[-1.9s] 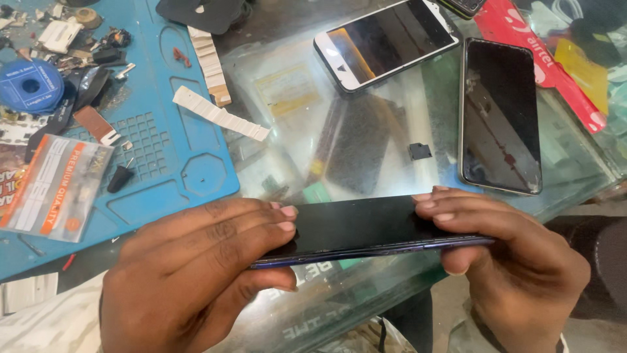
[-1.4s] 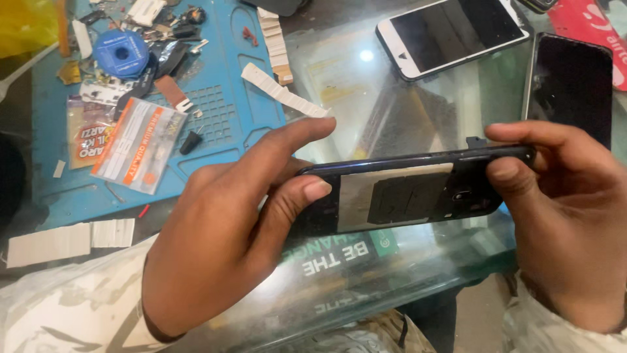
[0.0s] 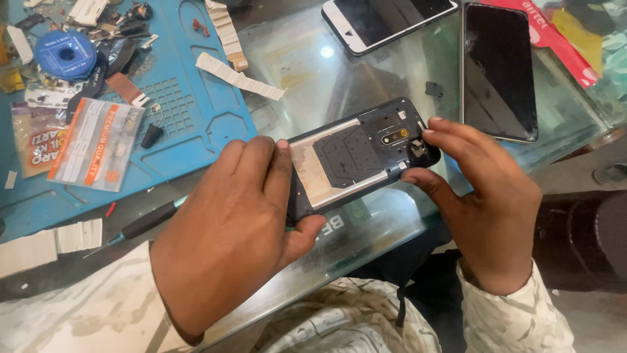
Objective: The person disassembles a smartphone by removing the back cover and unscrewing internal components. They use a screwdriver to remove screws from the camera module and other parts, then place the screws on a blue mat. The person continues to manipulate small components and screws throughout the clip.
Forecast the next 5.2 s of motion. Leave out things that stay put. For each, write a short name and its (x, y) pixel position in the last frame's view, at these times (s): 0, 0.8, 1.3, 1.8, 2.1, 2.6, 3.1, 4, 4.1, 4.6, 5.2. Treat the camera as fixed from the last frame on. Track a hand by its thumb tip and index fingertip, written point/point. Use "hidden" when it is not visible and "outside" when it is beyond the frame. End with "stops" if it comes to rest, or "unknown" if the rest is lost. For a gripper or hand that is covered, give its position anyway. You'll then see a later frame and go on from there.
black smartphone with back cover off: (345, 162) (359, 137) (348, 147) (354, 138) stops
small black plastic cover piece: (434, 89) (434, 89) (436, 90) (425, 143) (409, 154) (405, 132) (415, 153) (412, 154) stops
left hand: (313, 228)/(279, 149) (410, 193)/(417, 137) (380, 194)/(383, 161) (392, 167)/(400, 123) (386, 166)/(409, 124) (392, 162)/(408, 123) (390, 165)/(405, 127) (397, 170)/(408, 127) (399, 169)/(408, 127) (396, 168)/(411, 127) (390, 170)/(405, 130)
right hand: (404, 177)/(433, 132) (412, 184)/(478, 114) (438, 109)/(439, 76) (438, 154)/(429, 134) (425, 171)/(421, 149) (428, 154)/(421, 124) (430, 189)/(428, 152) (428, 168)/(425, 153) (426, 168)/(421, 152) (427, 175)/(419, 158) (426, 177)/(422, 151)

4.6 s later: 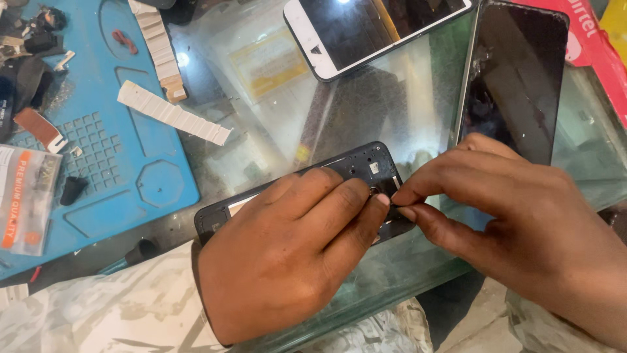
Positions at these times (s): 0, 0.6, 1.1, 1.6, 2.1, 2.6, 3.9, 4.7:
black smartphone with back cover off: (306, 208) (310, 202) (312, 203) (303, 206) (320, 217) stops
teal and black precision screwdriver: (111, 268) (111, 268) (111, 268) hidden hidden hidden (111, 268) (21, 104)
left hand: (361, 246)/(383, 196) (355, 244)/(378, 195) (369, 259)/(383, 196) (375, 235)/(388, 180) (316, 189)/(330, 175) (303, 228)/(309, 199) (61, 328)/(29, 310) (12, 176)/outside
right hand: (416, 225)/(408, 202) (413, 230)/(409, 202) (426, 242)/(410, 208) (422, 260)/(410, 214) (427, 261)/(425, 212) (436, 267)/(423, 215) (371, 262)/(370, 199) (340, 264)/(341, 189)

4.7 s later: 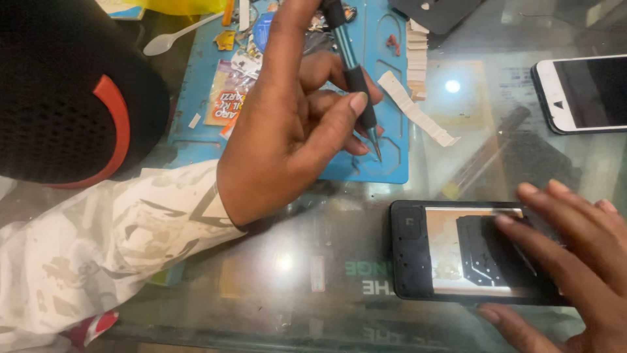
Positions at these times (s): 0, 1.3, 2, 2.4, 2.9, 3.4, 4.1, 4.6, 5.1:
teal and black precision screwdriver: (353, 71) (351, 82) (348, 82) (355, 92) (374, 141) (376, 148) (376, 151) (381, 158) (380, 159)
left hand: (349, 108)/outside (356, 110)/outside (350, 111)/(311, 2) (357, 126)/(318, 11) (374, 177)/(356, 47) (372, 183)/(357, 59) (365, 183)/(370, 59) (362, 194)/(374, 77) (366, 192)/(373, 78)
right hand: (477, 304)/(516, 229) (493, 312)/(543, 225) (495, 313)/(542, 227) (493, 309)/(538, 228) (494, 313)/(534, 232) (498, 315)/(534, 233) (477, 302)/(472, 254) (438, 278)/(412, 228) (445, 291)/(417, 235)

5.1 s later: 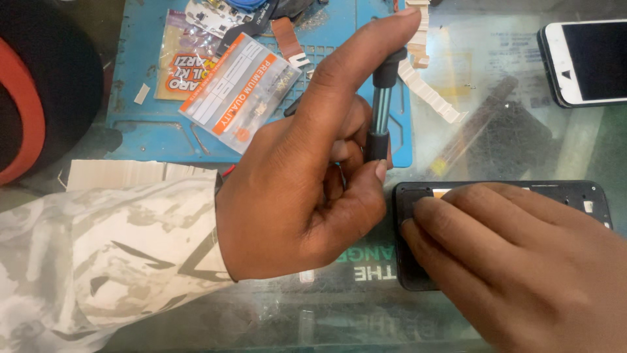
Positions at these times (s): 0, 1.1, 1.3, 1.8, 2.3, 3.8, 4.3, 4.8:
right hand: (444, 276)/(416, 217) (465, 261)/(444, 216) (466, 254)/(430, 206) (485, 276)/(438, 224) (482, 281)/(442, 230) (444, 301)/(436, 251) (438, 304)/(428, 253) (438, 301)/(424, 255)

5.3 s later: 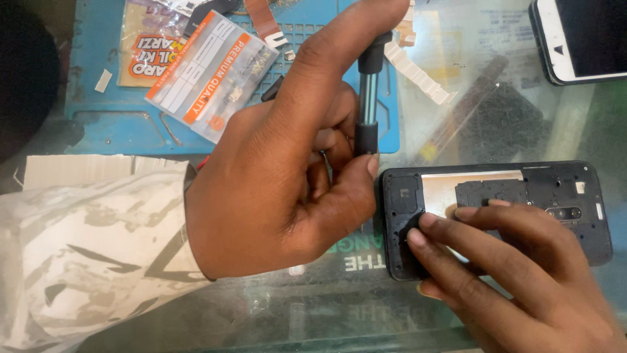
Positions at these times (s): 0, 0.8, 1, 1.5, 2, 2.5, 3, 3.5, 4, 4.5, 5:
teal and black precision screwdriver: (366, 118) (375, 128) (383, 134) (424, 203) (458, 231) (447, 258) (452, 258) (457, 259) (464, 260) hidden hidden
left hand: (362, 165)/(375, 7) (362, 163)/(384, 0) (359, 170)/(368, 21) (401, 226)/(460, 122) (404, 255)/(488, 183) (416, 274)/(524, 228) (422, 313)/(493, 260) (401, 293)/(490, 236) (531, 324)/(608, 250) (458, 344)/(538, 270) outside/(555, 314)
right hand: (425, 293)/(412, 245) (428, 289)/(411, 245) (427, 291)/(419, 241) (425, 291)/(425, 238) (437, 288)/(447, 234) (485, 301)/(523, 195) (481, 280)/(522, 193) (479, 292)/(522, 189) (474, 291)/(517, 187) (470, 289)/(509, 182) (476, 288)/(517, 184)

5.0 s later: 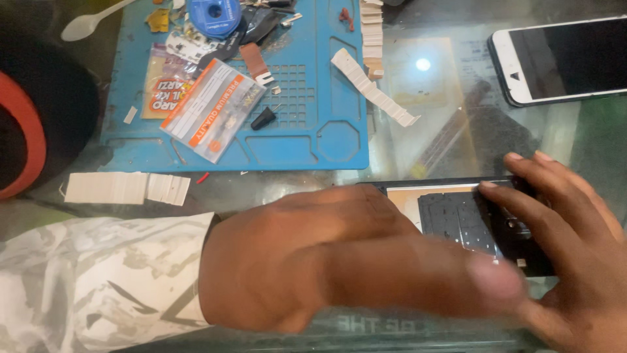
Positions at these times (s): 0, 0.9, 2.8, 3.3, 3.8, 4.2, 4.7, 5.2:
teal and black precision screwdriver: hidden (226, 26) hidden hidden (226, 55) (234, 53) (230, 43) (237, 56)
clear zip bag with orange stripes: (213, 111) (213, 111) (151, 72) (162, 84) hidden hidden hidden hidden
left hand: (411, 334)/(477, 294) (150, 86)/(112, 46) (108, 72)/(108, 81) (161, 92)/(129, 68) (213, 93)/(220, 86) (220, 92)/(230, 80) (227, 90)/(227, 74) (220, 99)/(233, 83)
right hand: (465, 295)/(493, 192) (472, 265)/(507, 183) unknown

